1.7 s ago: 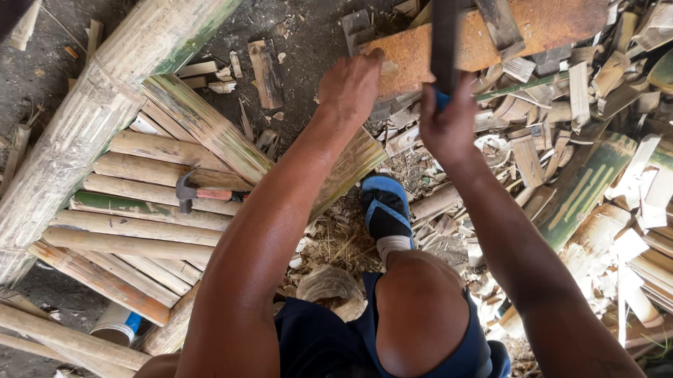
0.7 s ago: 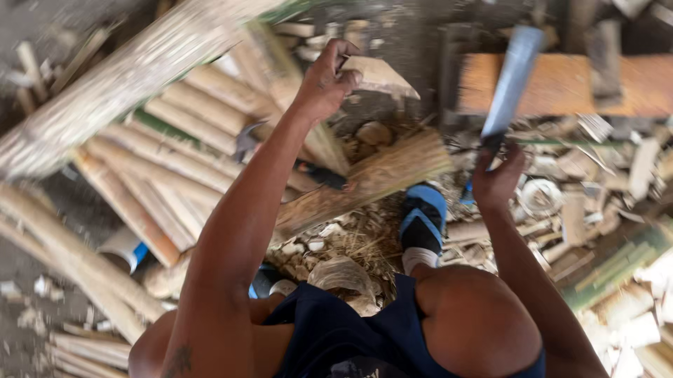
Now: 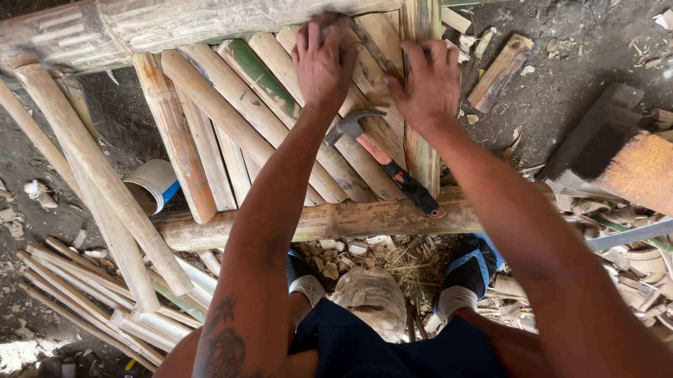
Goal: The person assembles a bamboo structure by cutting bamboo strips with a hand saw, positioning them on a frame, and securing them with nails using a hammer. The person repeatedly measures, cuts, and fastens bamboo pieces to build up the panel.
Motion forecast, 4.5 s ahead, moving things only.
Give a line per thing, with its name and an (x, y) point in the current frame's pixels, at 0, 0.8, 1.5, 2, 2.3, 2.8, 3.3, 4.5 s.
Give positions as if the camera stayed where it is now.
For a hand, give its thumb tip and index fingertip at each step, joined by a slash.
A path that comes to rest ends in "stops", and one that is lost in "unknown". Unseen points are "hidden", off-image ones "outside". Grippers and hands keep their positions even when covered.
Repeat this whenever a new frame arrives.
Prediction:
claw hammer: (381, 158) (381, 158) (300, 191) (221, 202) (223, 201) (223, 198) (234, 194) (436, 129)
short angled bamboo piece: (363, 63) (359, 66) (366, 54) (366, 54) (366, 54) (366, 54) (366, 54) (387, 61)
left hand: (357, 48)/(345, 17) (351, 48)/(344, 22) (188, 164)/(184, 158) (115, 237)/(105, 224) (159, 196)/(163, 201) (166, 200)/(170, 200) (165, 206)/(161, 197) (397, 62)/(396, 64)
right hand: (392, 83)/(405, 46) (381, 80)/(395, 57) (310, 160)/(325, 124) (271, 193)/(273, 175) (272, 189)/(275, 173) (273, 188)/(277, 171) (277, 189)/(289, 174) (447, 143)/(449, 127)

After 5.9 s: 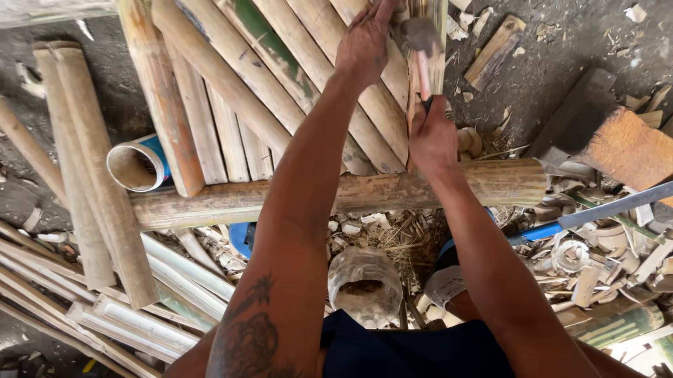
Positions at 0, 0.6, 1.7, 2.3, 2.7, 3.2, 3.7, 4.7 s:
claw hammer: (425, 80) (242, 154) (344, 120) (414, 18) (407, 10) (412, 23) (426, 29) hidden
left hand: (376, 36)/outside (140, 187)/(142, 184) (254, 63)/(249, 59) (352, 0)/outside (359, 21)/outside (356, 34)/outside (353, 35)/outside (117, 330)/(114, 318)
right hand: (420, 113)/(427, 112) (255, 171)/(263, 166) (344, 144)/(345, 138) (419, 68)/(431, 21) (413, 70)/(422, 12) (413, 58)/(428, 10) (424, 72)/(437, 33) (190, 309)/(169, 303)

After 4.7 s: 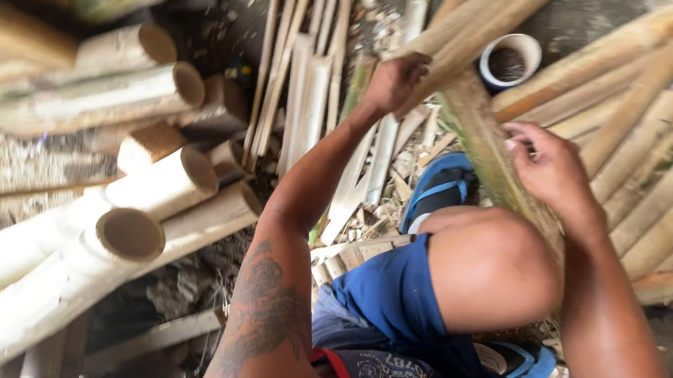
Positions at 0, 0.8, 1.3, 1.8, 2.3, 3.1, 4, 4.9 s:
long pale bamboo slat: (361, 136) (330, 155) (347, 82) (646, 93) (663, 144) outside outside outside
left hand: (422, 69)/(426, 62) (354, 151)/(343, 133) (346, 103)/(344, 94) (594, 112)/(624, 118) (657, 144)/(631, 125) outside outside outside
right hand: (511, 144)/(509, 123) (465, 138)/(465, 120) (522, 147)/(524, 128) (591, 191)/(640, 171) (595, 210)/(632, 200) outside outside outside

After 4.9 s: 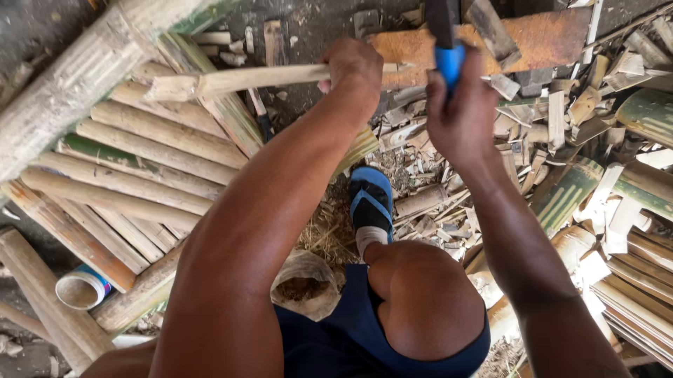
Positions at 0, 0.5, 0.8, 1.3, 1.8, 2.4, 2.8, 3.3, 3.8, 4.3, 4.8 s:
blue-handled machete: (443, 21) (397, 47) (406, 62) (360, 42) (221, 191) (141, 203) (141, 205) (148, 198) (211, 218) (201, 224) (190, 231)
long pale bamboo slat: (276, 77) (268, 80) (267, 69) (252, 149) (160, 219) (152, 204) (148, 205) (149, 210) stops
left hand: (335, 87)/(334, 72) (330, 86)/(334, 77) (341, 82)/(341, 72) (250, 129)/(237, 112) (127, 215)/(124, 214) (114, 209)/(106, 190) (145, 213)/(150, 191) (146, 220)/(145, 193) (156, 219)/(144, 192) stops
right hand: (439, 73)/(452, 59) (416, 103)/(426, 89) (412, 108)/(428, 93) (403, 99)/(415, 75) (256, 188)/(268, 177) (215, 231)/(222, 219) (213, 234)/(219, 221) (223, 222)/(223, 200) (263, 197)/(260, 190) (251, 203)/(250, 193) (241, 211)/(242, 201)

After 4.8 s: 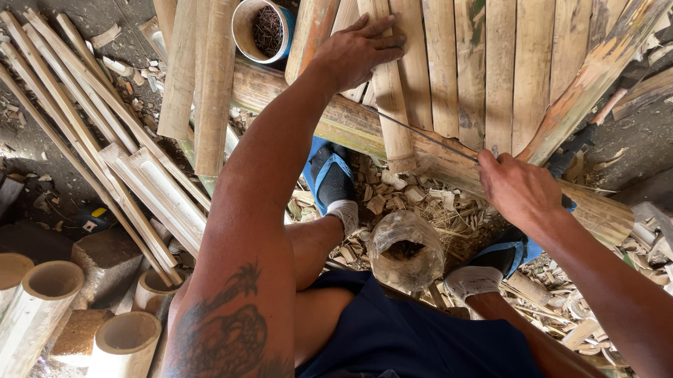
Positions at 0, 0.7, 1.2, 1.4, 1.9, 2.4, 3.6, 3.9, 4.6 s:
blue-handled machete: (442, 144) (433, 141) (586, 204) outside outside outside outside outside (639, 244)
long pale bamboo slat: (385, 68) (382, 68) (403, 65) (463, 102) outside outside outside outside (407, 38)
left hand: (369, 78)/(404, 52) (370, 77)/(402, 53) (383, 57)/(412, 50) (418, 83)/(451, 60) (638, 258)/(650, 228) (634, 246)/(630, 225) (624, 253)/(638, 228) (666, 265)/outside (387, 48)/(418, 44)
right hand: (483, 174)/(490, 167) (484, 171)/(484, 168) (606, 226)/(616, 220) outside outside outside outside (633, 255)/(650, 259) (562, 169)/(570, 149)

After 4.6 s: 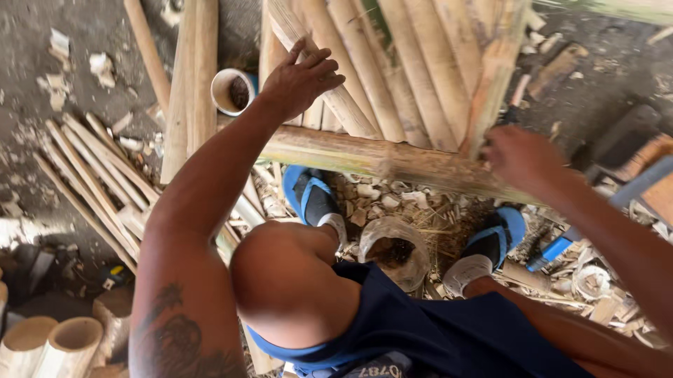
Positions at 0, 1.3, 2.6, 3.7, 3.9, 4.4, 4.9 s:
claw hammer: (518, 97) (518, 97) (523, 84) (343, 122) (346, 120) (384, 133) (378, 134)
long pale bamboo slat: (321, 73) (311, 67) (321, 61) (306, 62) (306, 62) (330, 75) (329, 74)
left hand: (318, 86)/(342, 79) (310, 86)/(341, 71) (312, 81)/(350, 62) (238, 84)/(236, 78) (265, 94)/(265, 91) (357, 130)/(355, 130) (356, 129)/(354, 131)
right hand: (484, 152)/(488, 135) (355, 131)/(360, 124) (511, 111)/(521, 112) (345, 141)/(354, 141) (353, 142)/(363, 133) (401, 164)/(401, 130) (389, 166)/(385, 129)

